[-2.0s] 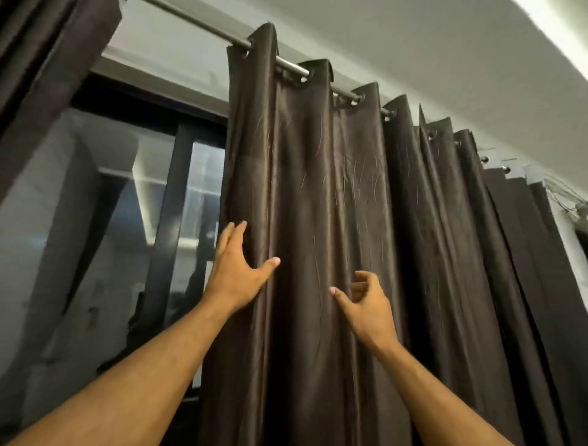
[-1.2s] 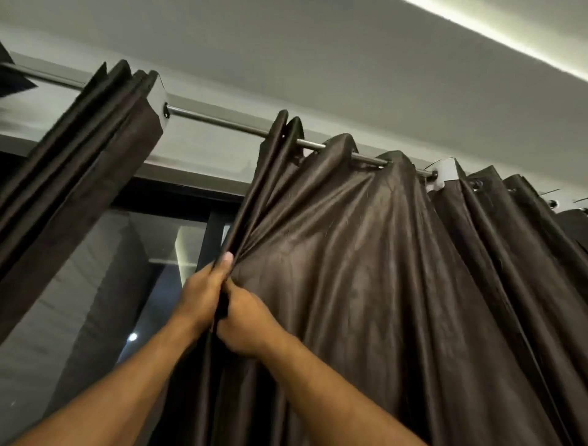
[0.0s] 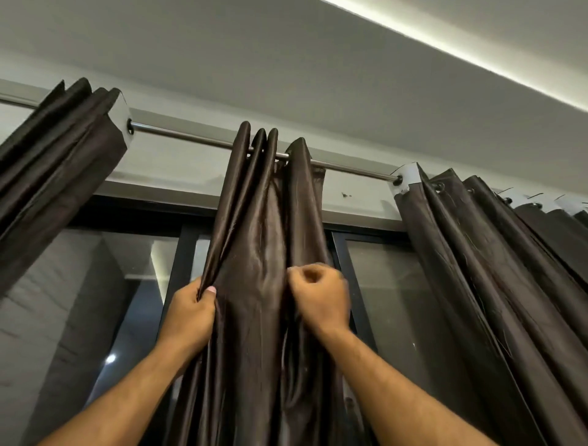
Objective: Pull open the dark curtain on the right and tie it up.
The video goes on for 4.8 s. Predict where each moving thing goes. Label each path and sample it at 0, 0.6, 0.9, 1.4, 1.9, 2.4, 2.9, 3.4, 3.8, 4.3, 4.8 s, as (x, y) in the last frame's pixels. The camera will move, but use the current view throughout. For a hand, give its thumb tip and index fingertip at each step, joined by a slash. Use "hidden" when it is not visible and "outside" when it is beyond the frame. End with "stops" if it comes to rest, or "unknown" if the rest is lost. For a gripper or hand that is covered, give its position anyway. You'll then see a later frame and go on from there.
shiny dark brown curtain: (257, 294) (206, 301) (183, 333) outside outside outside outside outside outside outside outside
left hand: (212, 286)/(229, 281) (171, 281)/(197, 250) (162, 298)/(188, 283) outside outside outside outside outside outside outside outside
right hand: (288, 271)/(292, 280) (208, 269)/(211, 246) (189, 282)/(191, 257) outside/(223, 443) outside outside outside outside outside outside outside

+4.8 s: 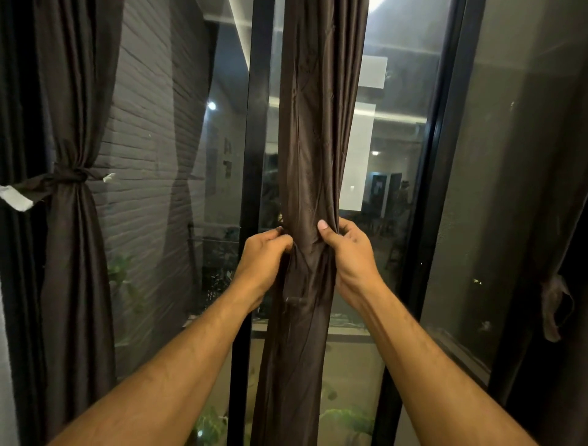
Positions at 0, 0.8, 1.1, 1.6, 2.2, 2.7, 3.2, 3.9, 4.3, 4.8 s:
shiny dark brown curtain: (309, 235) (289, 234) (283, 234) (266, 238) (241, 234) (255, 233) (278, 240) (269, 238) (263, 237) (248, 243)
left hand: (294, 242)/(304, 240) (298, 256)/(305, 250) (304, 266)/(313, 254) (284, 238)/(266, 259) (224, 269)/(242, 274) (258, 302)/(251, 283) (281, 276)/(300, 281) (309, 265)/(298, 273) (296, 275)/(288, 278) (280, 281)/(272, 271)
right hand: (318, 226)/(319, 224) (323, 251)/(313, 256) (305, 255)/(315, 243) (299, 258)/(296, 271) (247, 284)/(250, 292) (272, 277)/(266, 265) (302, 284)/(310, 283) (306, 276)/(298, 270) (292, 271)/(295, 267) (294, 270)/(293, 274)

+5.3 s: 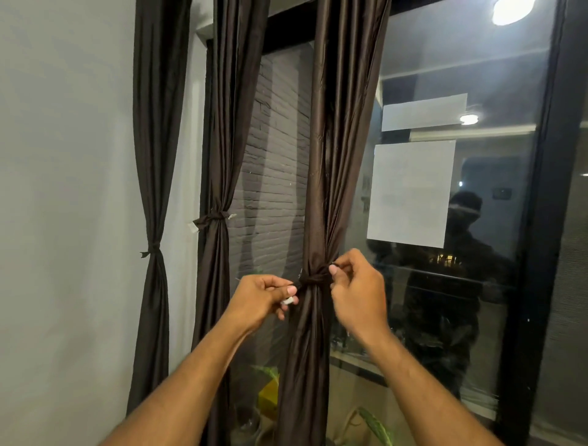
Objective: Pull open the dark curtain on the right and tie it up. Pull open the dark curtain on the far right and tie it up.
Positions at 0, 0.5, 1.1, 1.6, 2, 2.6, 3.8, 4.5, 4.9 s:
shiny dark brown curtain: (319, 262) (353, 277) outside stops
left hand: (293, 291)/(292, 291) (313, 303)/(305, 313) outside outside outside outside outside outside outside
right hand: (335, 269)/(334, 275) (339, 295)/(348, 304) outside unknown

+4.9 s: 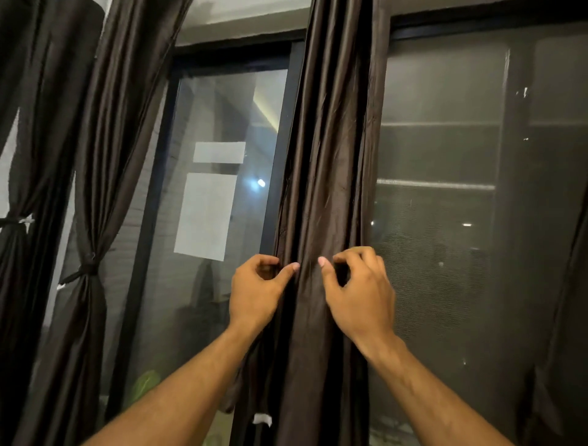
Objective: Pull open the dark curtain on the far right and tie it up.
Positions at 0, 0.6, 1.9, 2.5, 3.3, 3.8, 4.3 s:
shiny dark brown curtain: (317, 244) (298, 270) (309, 310) (306, 326) (284, 320) (274, 316) (275, 324)
left hand: (294, 264)/(282, 261) (251, 282)/(260, 278) (279, 288)/(281, 282) (304, 308)/(296, 300) (286, 370)/(296, 345) (299, 370)/(301, 357) (305, 359)/(306, 341)
right hand: (322, 258)/(332, 262) (319, 302)/(313, 293) (330, 324)/(363, 299) (309, 337)/(304, 336) (290, 335)/(280, 335) (277, 333)/(286, 335) (297, 317)/(293, 323)

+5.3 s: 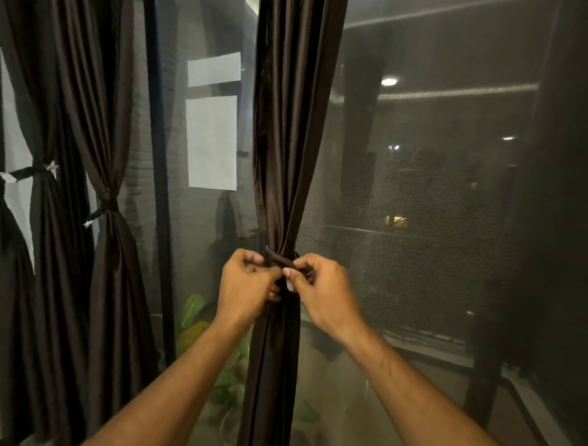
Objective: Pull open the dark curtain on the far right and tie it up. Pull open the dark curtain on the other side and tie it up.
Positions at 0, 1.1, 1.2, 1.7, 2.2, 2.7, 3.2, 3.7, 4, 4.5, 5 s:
shiny dark brown curtain: (281, 244) (293, 251) (291, 250) (288, 249) (287, 245) (284, 246) (283, 250) (288, 251) (285, 252) (285, 252) outside
left hand: (279, 269)/(264, 263) (287, 269)/(291, 274) (290, 278)/(293, 276) (273, 274)/(273, 278) (291, 251)/(282, 276) (289, 282)/(285, 290) (282, 286)/(283, 277) (286, 285)/(285, 278) (278, 279)/(273, 278) (277, 281)/(270, 281) (527, 363)/(510, 366)
right hand: (287, 267)/(290, 276) (296, 286)/(288, 271) (295, 285)/(287, 272) (290, 286)/(294, 289) (285, 278)/(282, 288) (286, 271)/(300, 262) (286, 271)/(300, 266) (285, 272)/(292, 269) (305, 263)/(305, 267) (322, 254)/(323, 259) (526, 337)/(538, 341)

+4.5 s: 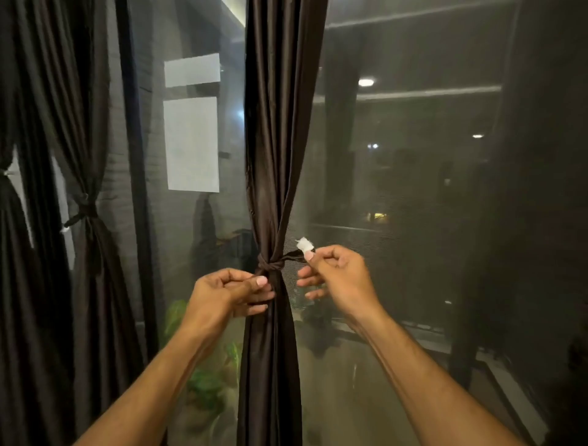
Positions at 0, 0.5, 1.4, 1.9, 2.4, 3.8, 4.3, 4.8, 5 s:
shiny dark brown curtain: (271, 253) outside stops
left hand: (264, 282)/(258, 282) (497, 345)/(482, 349) outside outside outside outside outside outside outside
right hand: (307, 253)/(309, 258) (496, 321)/(506, 324) outside outside outside outside outside outside outside

